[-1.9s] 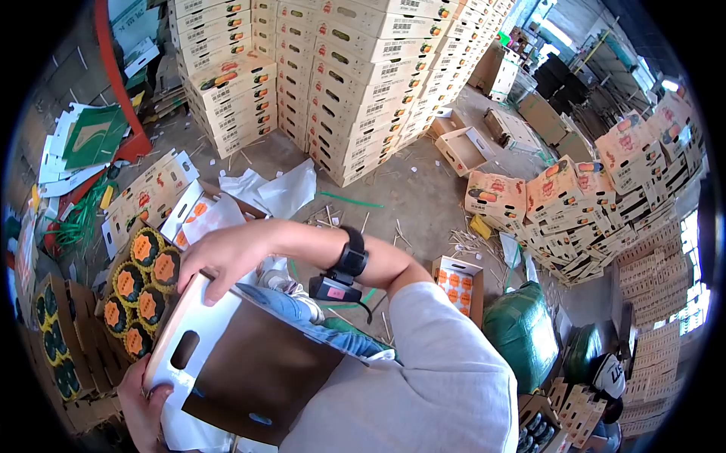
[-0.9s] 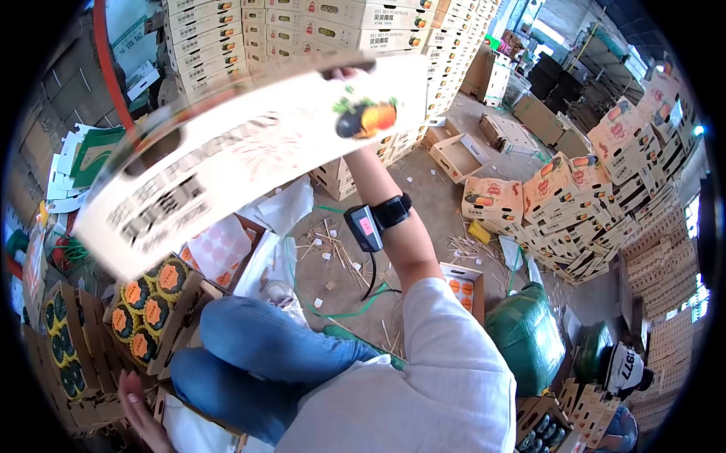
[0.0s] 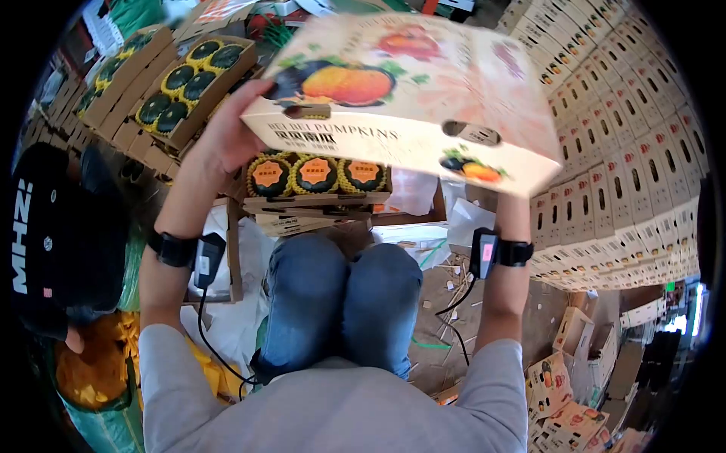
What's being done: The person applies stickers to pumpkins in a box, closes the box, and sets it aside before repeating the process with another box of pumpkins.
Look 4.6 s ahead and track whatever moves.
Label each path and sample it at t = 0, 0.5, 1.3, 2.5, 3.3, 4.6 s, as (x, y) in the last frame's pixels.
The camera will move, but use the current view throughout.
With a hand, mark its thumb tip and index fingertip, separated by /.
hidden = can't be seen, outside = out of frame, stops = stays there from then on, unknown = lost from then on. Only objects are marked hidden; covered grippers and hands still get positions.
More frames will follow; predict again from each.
printed pumpkin box lid: (403, 91) (328, 138) (298, 154) (290, 154) (312, 142) (456, 281)
left hand: (263, 78)/(290, 87) (278, 174)/(259, 149) (226, 190)/(228, 187) (223, 153)/(229, 155) (188, 198)/(212, 194) (302, 214)/(321, 182)
right hand: (501, 111)/(488, 99) (430, 162)/(404, 155) (374, 165)/(375, 153) (351, 115)/(347, 113) (377, 94)/(379, 91) (482, 281)/(495, 277)

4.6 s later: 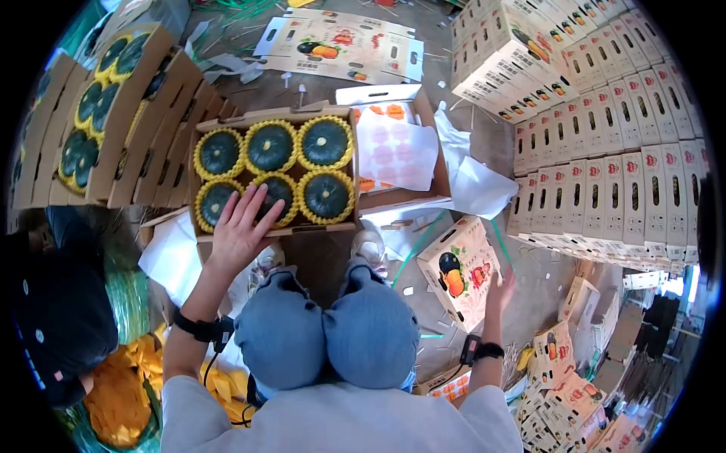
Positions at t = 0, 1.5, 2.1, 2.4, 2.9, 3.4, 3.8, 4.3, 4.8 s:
white sheet with two orange stickers: (397, 153) (272, 204) (282, 206) (255, 250) (314, 270) (315, 261) (315, 254) (310, 260) (324, 252)
orange label sticker: hidden (314, 263) (293, 279) (300, 314) (318, 277) (298, 263) (268, 191) stops
orange label sticker: hidden (357, 235) (357, 264) (376, 298) (377, 278) (342, 257) (353, 248) (324, 258) hidden
left hand: (267, 239)/(280, 200) (257, 277)/(262, 264) (209, 287)/(198, 266) (195, 338)/(187, 304) (244, 270)/(249, 264) (282, 259)/(280, 247) (264, 189)/(256, 177) (316, 179)/(325, 134) (320, 240)/(327, 232)
right hand: (491, 272)/(506, 266) (408, 215)/(380, 208) (373, 259)/(360, 246) (391, 293)/(392, 298) (376, 276)/(367, 256) (334, 246)/(332, 246) (344, 233)/(340, 237) (332, 258)/(344, 255) (337, 251)/(332, 253)

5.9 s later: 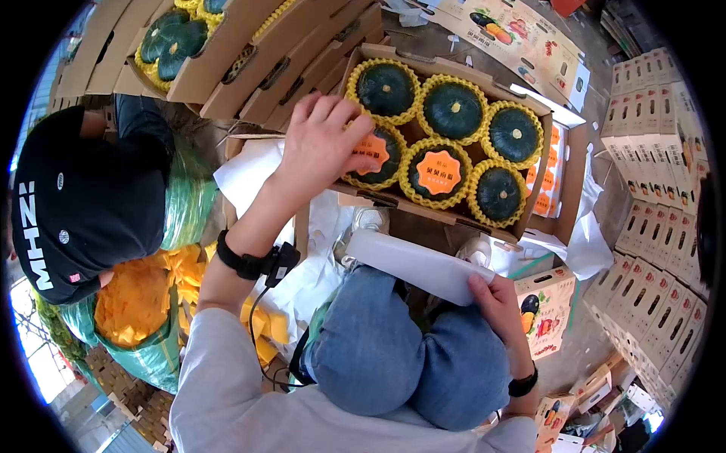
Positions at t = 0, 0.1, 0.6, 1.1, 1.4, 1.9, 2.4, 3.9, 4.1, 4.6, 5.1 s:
white sheet with two orange stickers: (417, 266) (415, 267) (421, 269) (224, 161) (270, 184) stops
full sheet of orange stickers: (549, 170) (549, 170) (549, 170) (549, 170) (549, 170) (549, 170) (549, 170) (549, 170) (547, 186) (574, 221) (592, 377)
open white-lined sticker box: (558, 181) (558, 181) (558, 181) (558, 181) (558, 181) (558, 181) (545, 174) (547, 196) (554, 196) stops
left hand: (367, 165)/(366, 121) (372, 158)/(369, 89) (438, 261)/(479, 169) (161, 218)/(152, 215) (250, 238)/(252, 233) (261, 193)/(259, 187) (304, 202)/(299, 199) (308, 238)/(307, 218) (308, 234)/(309, 217) (331, 225)/(345, 215) (535, 264)/(531, 163)
right hand: (468, 278)/(458, 275) (467, 277)/(457, 276) (484, 273)/(467, 271) (508, 279)/(484, 252) (489, 270)/(472, 258) (544, 255)/(541, 248) (544, 196)/(549, 197) (539, 205)/(552, 206) (550, 205)/(553, 210) (578, 233)/(581, 227) (579, 334)/(572, 325)

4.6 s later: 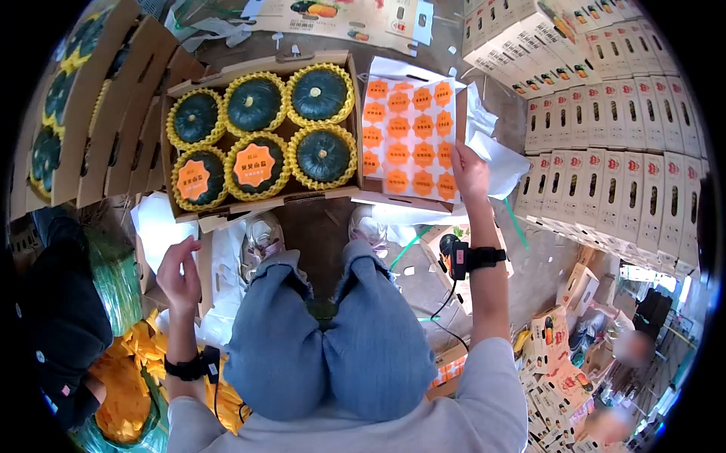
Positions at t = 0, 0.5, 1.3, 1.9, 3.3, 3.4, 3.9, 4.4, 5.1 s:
full sheet of orange stickers: (408, 138) (227, 337) (215, 264) (222, 261) (227, 171) (234, 177) (232, 187) (241, 203) (310, 207)
orange label sticker: hidden hidden hidden (267, 263) (193, 114) stops
orange label sticker: hidden hidden hidden (313, 255) (303, 222) (301, 230) (250, 88) (250, 91) (250, 96)
orange label sticker: hidden hidden hidden (375, 242) (360, 217) (359, 219) (358, 237) (344, 196) (328, 147)
left hand: (186, 252)/(190, 238) (274, 202)/(273, 111) (247, 283)/(227, 260) (228, 232)/(211, 201) (275, 225)/(288, 183) (279, 221)/(285, 202) (238, 106)/(243, 95) (274, 122)/(263, 74) (316, 164)/(321, 154)
right hand: (453, 151)/(454, 144) (472, 252)/(461, 245) (381, 211)/(359, 205) (381, 221)/(372, 213) (365, 196)/(355, 192) (361, 205)/(354, 200) (360, 241)/(351, 232) (355, 218)/(344, 215) (364, 264)/(366, 258)

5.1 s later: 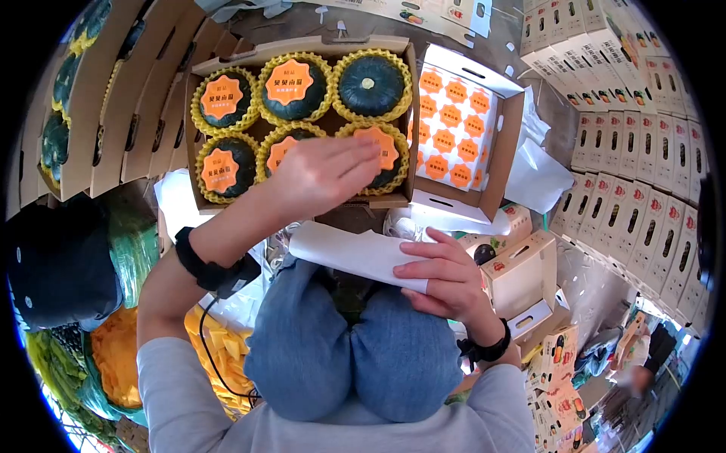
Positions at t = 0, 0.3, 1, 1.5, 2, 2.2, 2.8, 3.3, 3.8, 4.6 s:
printed pumpkin box lid: (522, 283) (522, 283) (522, 283) (522, 283) (522, 283) (522, 283) (509, 291) (600, 294) (320, 204) (280, 162)
full sheet of orange stickers: (361, 255) (362, 254) (411, 243) (418, 227) (427, 213) (466, 155) (462, 121) stops
orange label sticker: hidden hidden (354, 240) (385, 169) (375, 79) (375, 80) (374, 83) (374, 83) hidden hidden
left hand: (364, 172)/(371, 162) (395, 199)/(396, 143) (352, 241)/(356, 210) (364, 141)/(363, 129) (371, 70)/(375, 29) (445, 75)/(465, 21) (326, 178)/(339, 113) (246, 314)/(263, 259) (198, 200)/(196, 136) (191, 234)/(198, 192)
right hand: (403, 290)/(406, 286) (405, 283)/(409, 280) (459, 243)/(450, 238) (475, 219)/(466, 216) (484, 209)/(471, 202) (504, 194)/(491, 177) (470, 259)/(483, 251) (575, 399)/(585, 371) (539, 177)/(482, 150) (431, 166)/(420, 150)

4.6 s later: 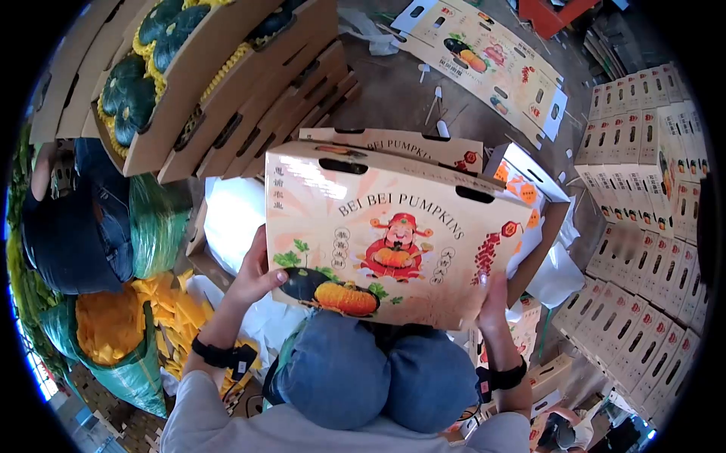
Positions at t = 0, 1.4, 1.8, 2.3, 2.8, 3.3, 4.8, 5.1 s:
printed pumpkin box lid: (524, 328) (524, 328) (524, 328) (524, 328) (524, 328) (496, 372) (529, 323) (526, 317)
printed pumpkin box lid: (391, 238) (410, 246) (420, 270) (526, 339) (510, 359) (504, 369) (555, 322) (553, 316)
left hand: (278, 270)/(280, 221) (300, 198)/(303, 179) (265, 261)/(284, 248) (374, 321)/(384, 268) (324, 277)/(332, 247) (299, 266)/(310, 256) (286, 307)/(295, 295) (284, 312)/(292, 300)
right hand: (494, 269)/(484, 247) (492, 221)/(495, 202) (459, 278)/(476, 253) (529, 394)/(523, 378) (507, 395)/(503, 385) (493, 404)/(492, 390) (543, 351)/(545, 352) (540, 351)/(542, 346)

